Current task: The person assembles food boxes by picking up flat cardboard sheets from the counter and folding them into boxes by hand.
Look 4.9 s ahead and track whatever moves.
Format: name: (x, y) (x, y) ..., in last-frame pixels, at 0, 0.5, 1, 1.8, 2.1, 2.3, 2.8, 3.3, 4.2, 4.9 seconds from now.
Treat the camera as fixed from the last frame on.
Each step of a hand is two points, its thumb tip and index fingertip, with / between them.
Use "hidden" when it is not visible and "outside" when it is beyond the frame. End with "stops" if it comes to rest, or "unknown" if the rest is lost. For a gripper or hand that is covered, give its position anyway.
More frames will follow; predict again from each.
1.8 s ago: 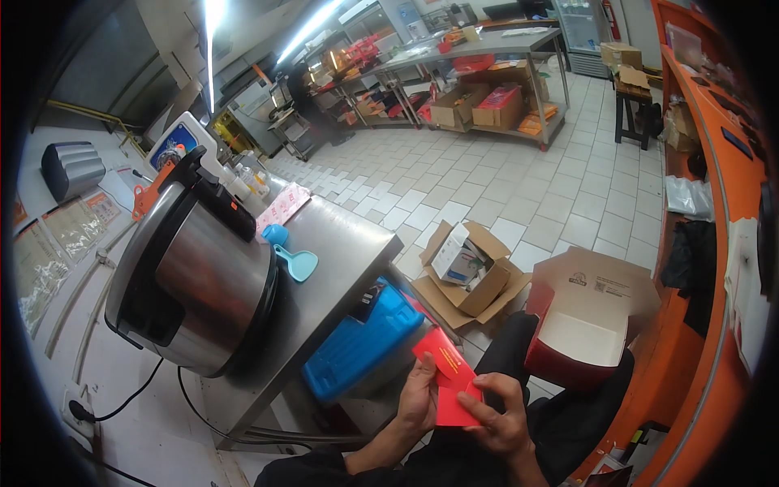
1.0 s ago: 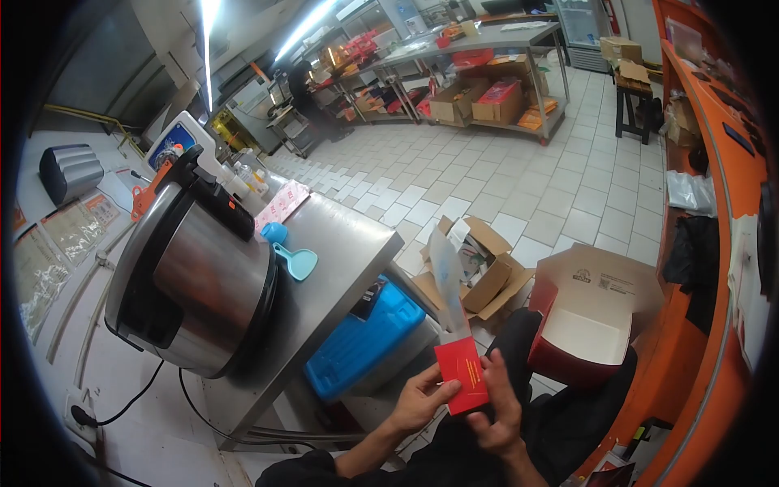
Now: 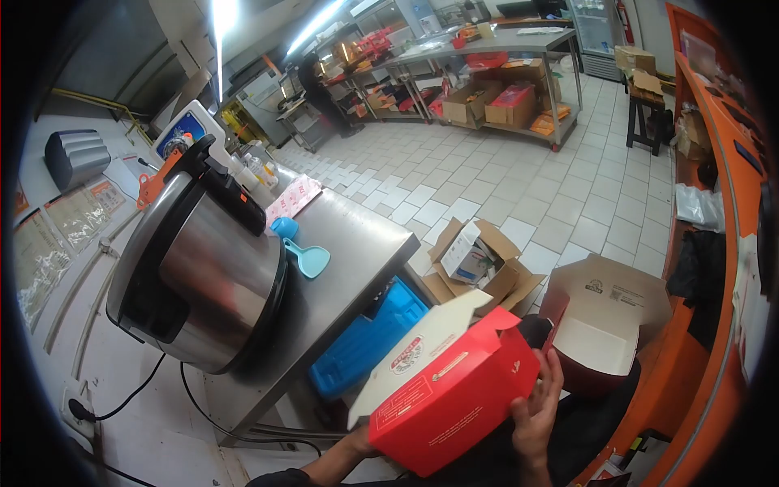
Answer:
red and white cardboard food box: (448, 387) (474, 370) (441, 417) (440, 408) (432, 372) (435, 364) (442, 356) (526, 365) (596, 326) (603, 335)
stack of nested red food boxes: (599, 326) (599, 326) (599, 326) (599, 326) (599, 326) (599, 326) (599, 326) (599, 326) (599, 326) (557, 361)
left hand: (406, 429)/(421, 413) (428, 405)/(417, 370) (408, 456)/(417, 448) (401, 421)/(419, 406) (397, 392)/(417, 372) (415, 401)/(436, 384) (424, 384)/(448, 368) (469, 416)/(486, 414) (550, 314)/(555, 302) (563, 303)/(564, 289)
right hand: (512, 400)/(554, 354) (471, 429)/(459, 414) (435, 449)/(430, 434) (422, 460)/(426, 423) (437, 435)/(436, 417) (456, 412)/(461, 401) (450, 419)/(450, 403) (598, 416)/(614, 356) (640, 349)/(648, 338) (637, 354)/(647, 338)

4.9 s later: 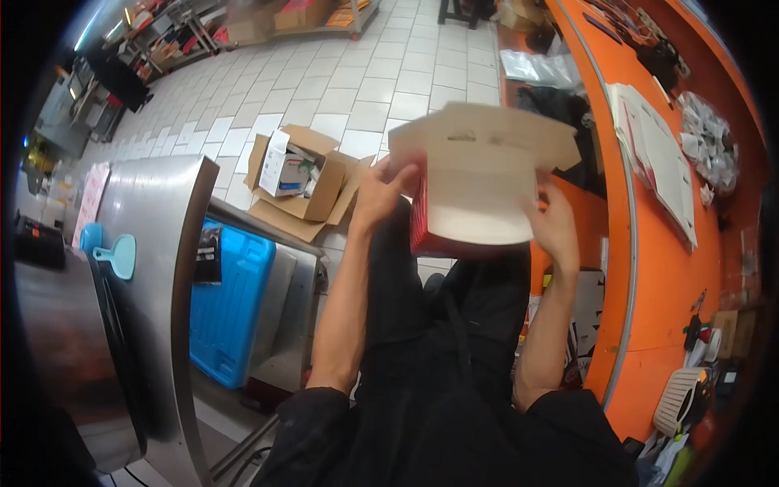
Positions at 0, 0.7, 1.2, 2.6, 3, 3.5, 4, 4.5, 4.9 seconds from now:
red and white cardboard food box: (477, 189) (482, 193) (485, 199) (466, 191) (489, 198) (478, 201) stops
red and white cardboard food box: hidden hidden hidden hidden hidden (672, 164) (704, 137) (712, 113) (379, 167)
stack of nested red food boxes: (469, 231) (412, 228) (418, 233) hidden hidden hidden hidden hidden hidden
left hand: (415, 168)/(410, 154) (406, 173)/(412, 165) (408, 175)/(409, 168) (437, 258)/(449, 243) (470, 268)/(488, 253) (467, 314)/(484, 297) (467, 297)/(473, 283) (447, 288)/(460, 182) (268, 272)/(303, 229)
right hand: (527, 198)/(530, 180) (436, 181)/(453, 179) (424, 189)/(433, 193) (519, 244)/(520, 218) (629, 173)/(641, 159) (660, 157)/(658, 167) (730, 165)/(733, 165) (693, 258)/(703, 257) (411, 380)/(405, 365)

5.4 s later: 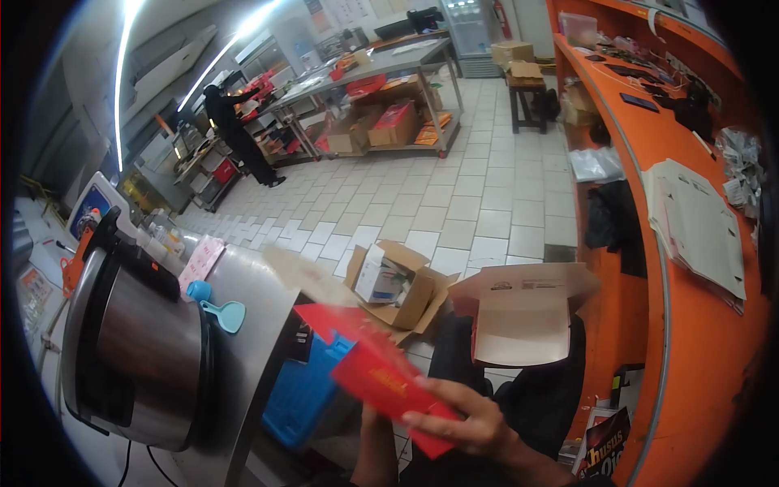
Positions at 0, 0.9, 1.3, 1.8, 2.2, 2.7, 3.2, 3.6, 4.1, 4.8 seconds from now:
red and white cardboard food box: (371, 359) (393, 367) (391, 360) (408, 417) (375, 412) (398, 393) (416, 378) (438, 415) (418, 400) (412, 436)
left hand: (359, 358)/(377, 337) (378, 372)/(394, 353) (414, 397)/(408, 370) (413, 475)/(417, 463) (382, 452)/(390, 434) (362, 424)/(371, 408) (373, 417)/(346, 392) (396, 464)/(399, 450) (373, 445)/(378, 434) (389, 480)/(406, 464)
right hand: (423, 429)/(406, 418) (414, 415)/(406, 387) (417, 411)/(425, 369) (411, 441)/(401, 429) (428, 422)/(420, 400) (473, 375)/(451, 327) (415, 437)/(379, 426) (404, 439)/(379, 413) (399, 438)/(396, 422) (396, 469)/(385, 453)

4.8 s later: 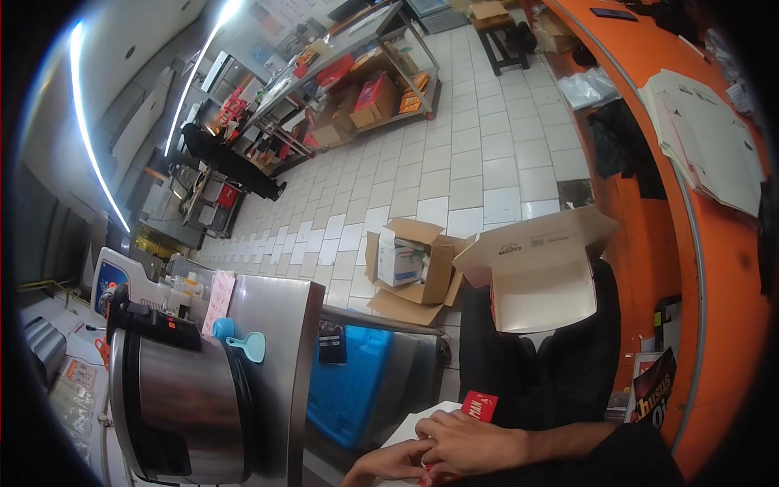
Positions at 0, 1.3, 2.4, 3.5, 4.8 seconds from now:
red and white cardboard food box: (540, 274) (540, 274) (518, 279) (523, 269) hidden
red and white cardboard food box: (444, 429) (392, 366) (611, 252) (541, 326) (514, 321)
left hand: (431, 474)/(447, 455) (389, 402)/(397, 376) (477, 292)/(468, 273) (495, 356)/(493, 340) (458, 294)/(451, 270)
right hand: (428, 468)/(416, 453) (424, 410)/(416, 397) (641, 292)/(643, 265) (611, 342)/(625, 330) (573, 291)/(583, 279)

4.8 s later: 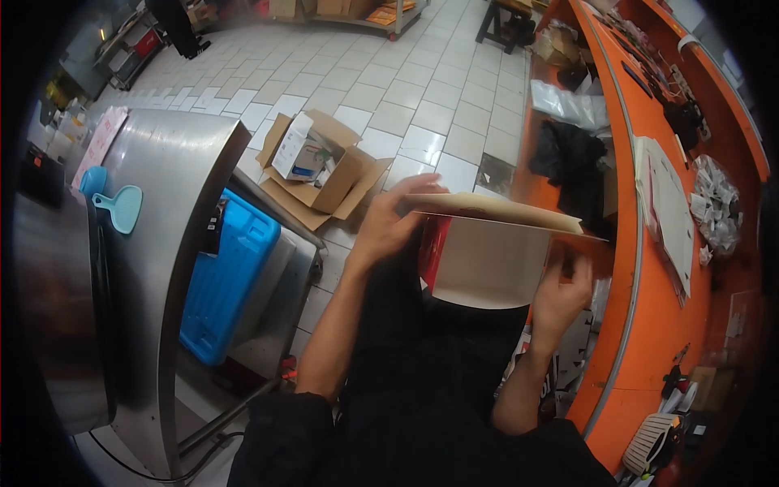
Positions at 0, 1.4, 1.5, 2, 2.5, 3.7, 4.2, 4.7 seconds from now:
red and white cardboard food box: (487, 253) (484, 249) (483, 246) (489, 235) (488, 234) (504, 246) stops
red and white cardboard food box: hidden hidden hidden hidden hidden (676, 213) (736, 183) hidden
left hand: (423, 202)/(425, 172) (437, 211)/(431, 197) (437, 207)/(430, 191) (448, 287)/(466, 271) (434, 282)/(454, 282) (442, 300)/(456, 295) (444, 288)/(457, 289) (455, 299)/(430, 226)
right hand: (551, 246)/(556, 240) (550, 237)/(544, 232) (545, 233)/(540, 227) (529, 285)/(527, 264) (531, 290)/(533, 267) (683, 202)/(684, 203) (738, 215)/(736, 220) (741, 186)/(743, 183)

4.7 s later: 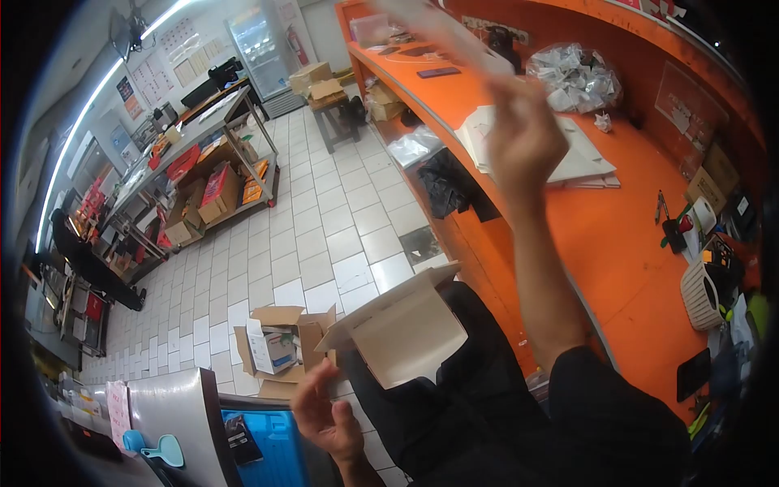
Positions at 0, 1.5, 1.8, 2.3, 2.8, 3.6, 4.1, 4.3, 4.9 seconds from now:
red and white cardboard food box: (444, 34) (281, 401) (292, 395) (273, 375) (374, 453) (343, 468) (323, 449) (321, 428) (372, 456)
left hand: (347, 403)/(307, 374) (279, 422)/(244, 405) (285, 421)/(278, 399) (314, 422)/(300, 400) (407, 486)/(397, 472) outside/(369, 486) outside/(363, 483) outside outside
right hand: (495, 90)/(496, 83) (358, 431)/(328, 417) (358, 445)/(329, 426) (349, 435)/(324, 418) (372, 456)/(351, 454) (374, 462)/(348, 460) (384, 445)/(362, 409) (376, 461)/(369, 471) (371, 485)/(350, 485)

